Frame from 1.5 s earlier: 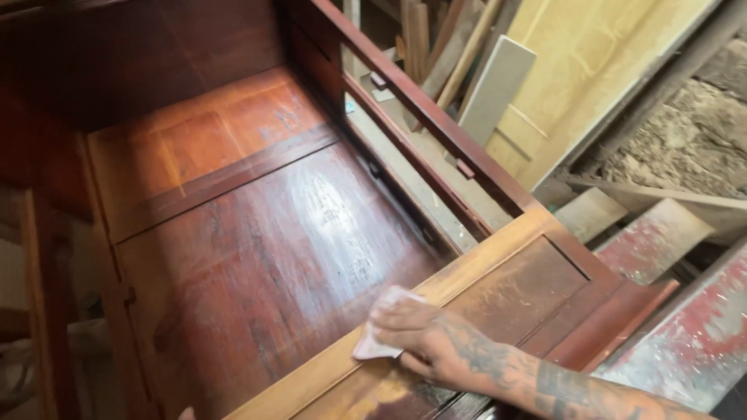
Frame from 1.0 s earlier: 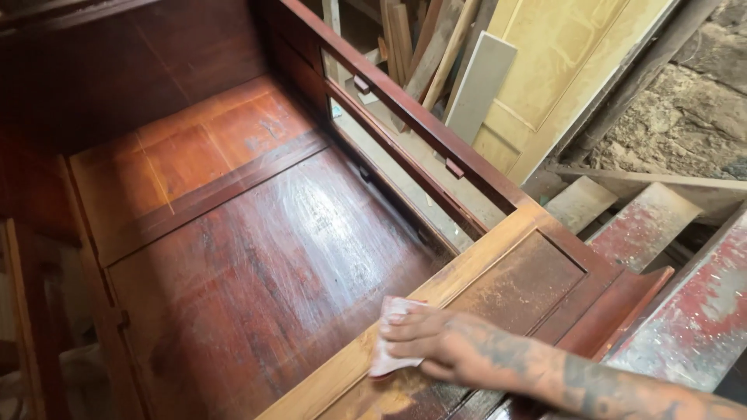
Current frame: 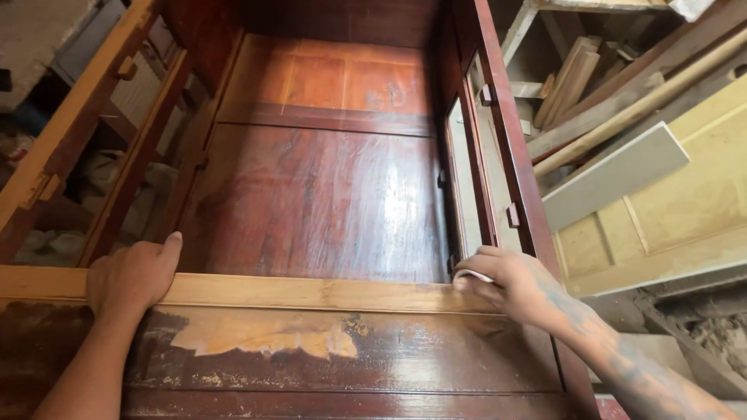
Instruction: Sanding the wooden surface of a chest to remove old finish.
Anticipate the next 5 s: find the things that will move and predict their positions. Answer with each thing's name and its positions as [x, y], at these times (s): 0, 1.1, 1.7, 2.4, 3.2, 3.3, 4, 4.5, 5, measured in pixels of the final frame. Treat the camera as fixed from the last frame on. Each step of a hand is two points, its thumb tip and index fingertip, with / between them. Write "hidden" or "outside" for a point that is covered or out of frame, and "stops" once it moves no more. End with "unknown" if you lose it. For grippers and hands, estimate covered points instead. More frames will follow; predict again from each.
folded piece of sandpaper: [470, 276] [457, 272] [470, 268] [450, 268] [469, 268] [438, 269] [476, 272] [443, 277] [619, 275]
left hand: [174, 234]/[156, 267] [190, 229]/[170, 267] [183, 226]/[164, 266] [185, 224]/[167, 279] [182, 221]/[169, 283] [186, 224]/[172, 276] [184, 226]/[168, 287] [187, 230]/[170, 272] [174, 230]/[155, 282]
right hand: [459, 284]/[457, 278] [438, 295]/[455, 281] [458, 291]/[460, 265] [435, 290]/[445, 272] [451, 289]/[480, 273] [413, 291]/[440, 277] [458, 289]/[486, 274] [420, 300]/[441, 282] [603, 274]/[619, 268]

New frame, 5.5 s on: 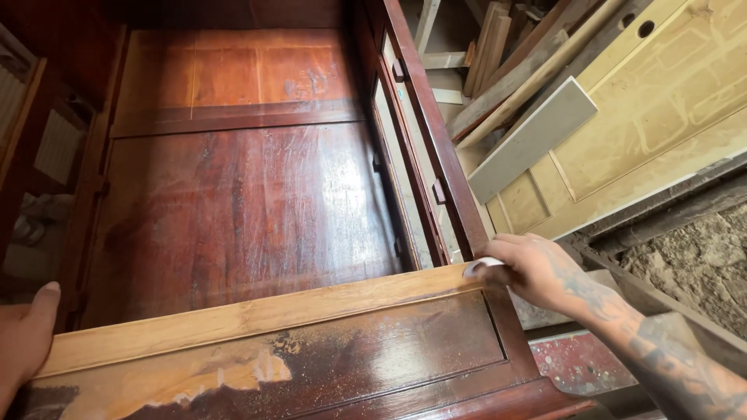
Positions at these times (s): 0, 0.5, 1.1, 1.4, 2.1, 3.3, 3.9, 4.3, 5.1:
folded piece of sandpaper: [482, 266] [465, 270] [416, 286] [463, 274] [442, 280] [374, 298] [481, 271] [423, 283] [331, 305]
left hand: [51, 280]/[25, 334] [47, 282]/[30, 347] [52, 286]/[38, 350] [53, 285]/[31, 347] [52, 287]/[40, 356] [52, 286]/[22, 340] [53, 281]/[37, 351] [59, 274]/[52, 331] [57, 278]/[54, 351]
right hand: [476, 274]/[478, 262] [464, 284]/[470, 264] [408, 298]/[415, 281] [465, 278]/[452, 274] [432, 291]/[440, 272] [376, 301]/[373, 289] [470, 278]/[479, 265] [413, 276]/[437, 280] [319, 327]/[326, 298]

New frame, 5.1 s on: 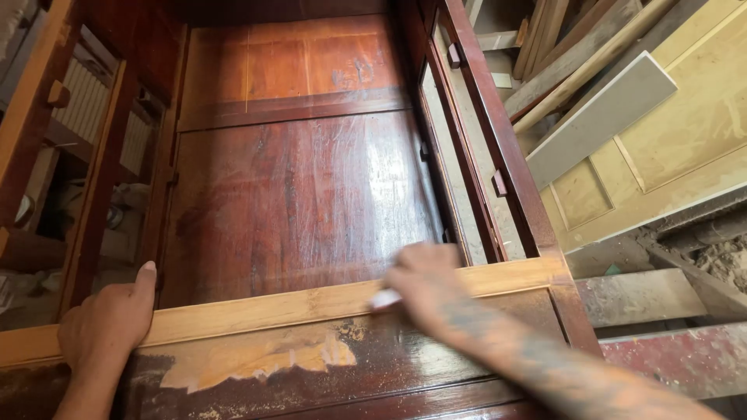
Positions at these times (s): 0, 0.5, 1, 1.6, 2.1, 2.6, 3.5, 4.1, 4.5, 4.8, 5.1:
folded piece of sandpaper: [385, 299] [445, 285] [399, 293] [492, 280] [493, 278] [544, 267] [670, 313] [455, 251] [457, 246] [486, 230] [463, 235]
left hand: [148, 262]/[146, 325] [148, 263]/[142, 316] [150, 266]/[143, 316] [147, 268]/[141, 321] [139, 272]/[127, 327] [134, 267]/[133, 323] [671, 348]/[696, 329] [469, 302]/[471, 292] [455, 301]/[478, 300] [489, 291]/[505, 289] [464, 294]/[477, 290]
right hand: [374, 319]/[380, 292] [424, 301]/[446, 284] [405, 308]/[404, 284] [498, 296]/[492, 271] [487, 267]/[510, 278] [536, 261]/[540, 274] [596, 385]/[649, 311] [619, 346]/[626, 333] [590, 340]/[583, 337] [587, 340]/[575, 342] [587, 339]/[573, 346]

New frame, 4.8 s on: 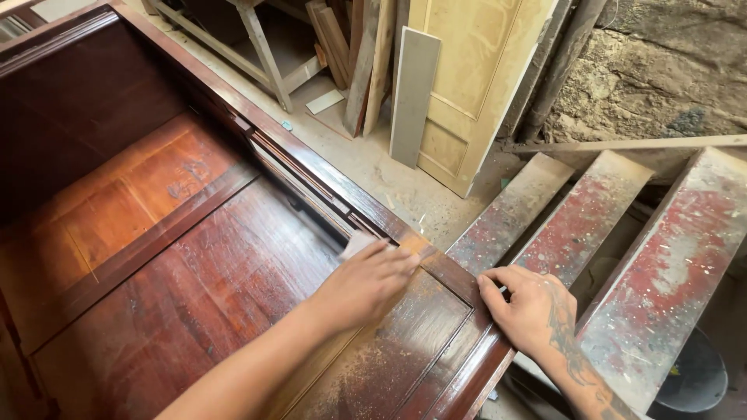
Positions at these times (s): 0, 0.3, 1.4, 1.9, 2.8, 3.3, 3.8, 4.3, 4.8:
folded piece of sandpaper: [362, 247] [341, 269] [337, 294] [352, 273] [356, 266] [340, 289] [332, 297] [363, 266] [367, 269]
left hand: [397, 295]/[409, 283] [374, 318]/[385, 304] [374, 320]/[390, 304] [394, 296]/[404, 274] [400, 275]/[415, 250] [385, 304]/[394, 273] [377, 312]/[395, 289] [410, 293]/[425, 275] [407, 291]/[429, 261]
right hand: [487, 278]/[484, 283] [486, 278]/[484, 288] [487, 281]/[490, 299] [484, 276]/[489, 299] [492, 279]/[499, 304] [494, 282]/[501, 306] [494, 280]/[506, 308] [491, 284]/[497, 307] [492, 282]/[501, 303]

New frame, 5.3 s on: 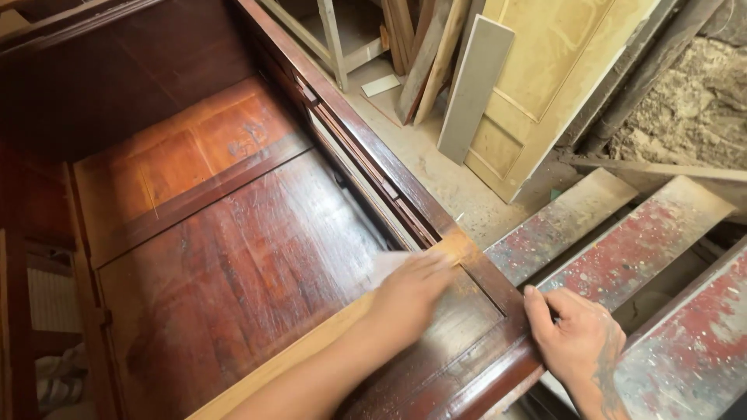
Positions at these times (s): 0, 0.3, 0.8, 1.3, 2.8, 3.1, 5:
folded piece of sandpaper: [393, 266] [299, 344] [289, 364] [341, 331] [367, 310] [356, 329] [279, 412]
left hand: [424, 295]/[456, 275] [341, 357]/[354, 327] [329, 352]/[341, 322] [385, 331]/[388, 289] [406, 313]/[408, 274] [402, 318]/[405, 292] [322, 395]/[327, 369]
right hand: [534, 290]/[551, 326] [540, 286]/[552, 321] [535, 319]/[533, 318] [552, 353]/[525, 338] [539, 369]/[540, 341] [540, 374]/[540, 343] unknown

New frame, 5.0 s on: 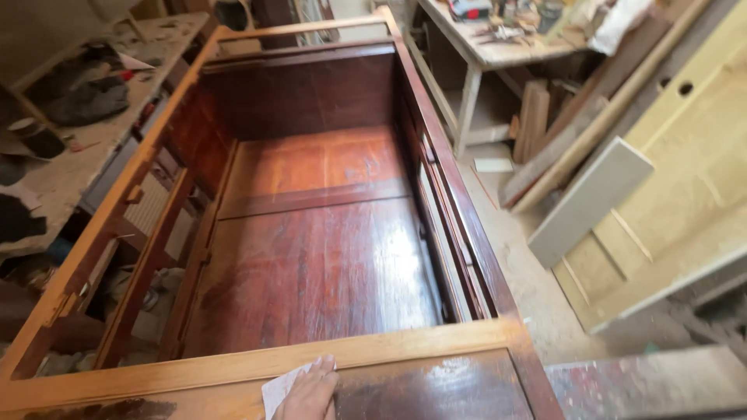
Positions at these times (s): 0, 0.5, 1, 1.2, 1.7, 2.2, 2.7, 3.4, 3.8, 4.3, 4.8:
folded piece of sandpaper: [286, 388] [345, 399] [449, 417] [473, 405] [509, 389] outside outside [500, 342] [477, 360] [486, 363] [511, 355]
left hand: [323, 397]/[337, 377] [336, 376]/[339, 342] [445, 401]/[435, 369] [463, 401]/[457, 365] [499, 408]/[474, 350] outside/[509, 372] outside [306, 333]/[297, 347] [280, 323]/[266, 360] [280, 323]/[266, 352] [282, 324]/[267, 353]

